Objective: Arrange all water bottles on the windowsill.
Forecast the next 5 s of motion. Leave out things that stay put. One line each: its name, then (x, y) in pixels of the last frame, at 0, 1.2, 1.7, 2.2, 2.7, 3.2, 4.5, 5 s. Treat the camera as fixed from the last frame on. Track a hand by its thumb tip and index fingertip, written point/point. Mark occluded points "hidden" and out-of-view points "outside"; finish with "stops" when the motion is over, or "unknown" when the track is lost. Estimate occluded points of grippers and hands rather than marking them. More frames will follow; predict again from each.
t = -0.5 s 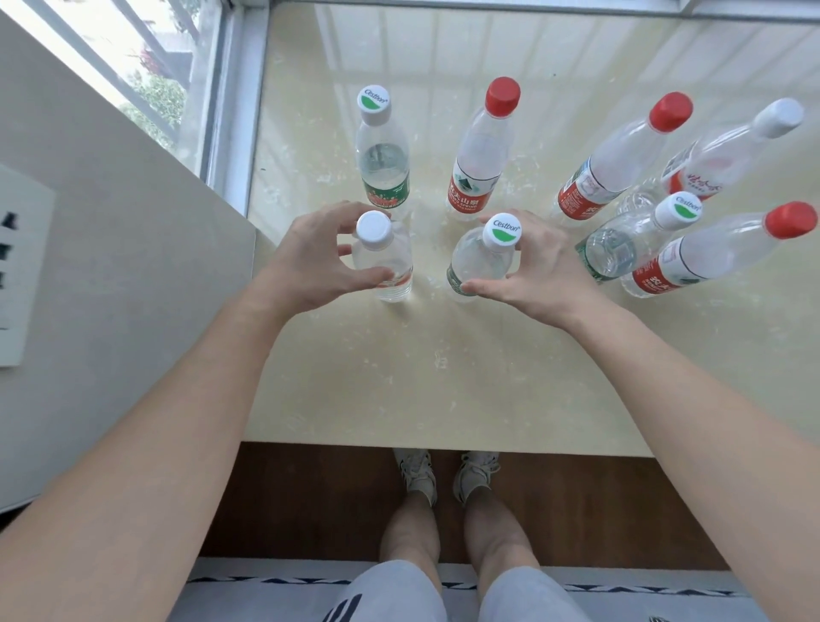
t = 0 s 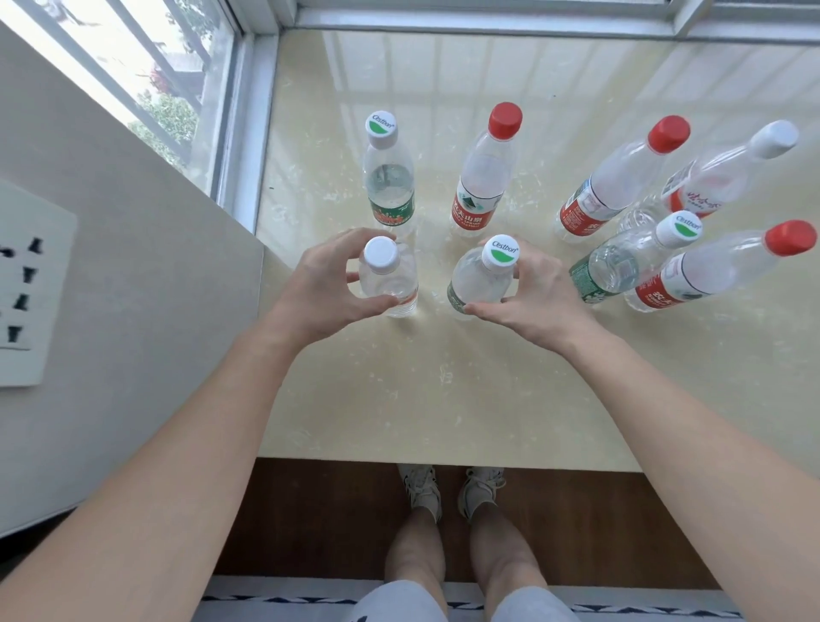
left hand: (400, 301)/(395, 241) (404, 168)/(392, 136) (407, 174)/(390, 137) (406, 174)/(391, 125) (458, 139)/(446, 49) (681, 149)/(677, 80) (658, 191)/(654, 149) (657, 193)/(652, 144)
right hand: (466, 307)/(479, 254) (463, 158)/(496, 142) (475, 189)/(474, 150) (466, 188)/(471, 146) (701, 163)/(702, 93) outside (706, 210)/(701, 159) (703, 203)/(702, 159)

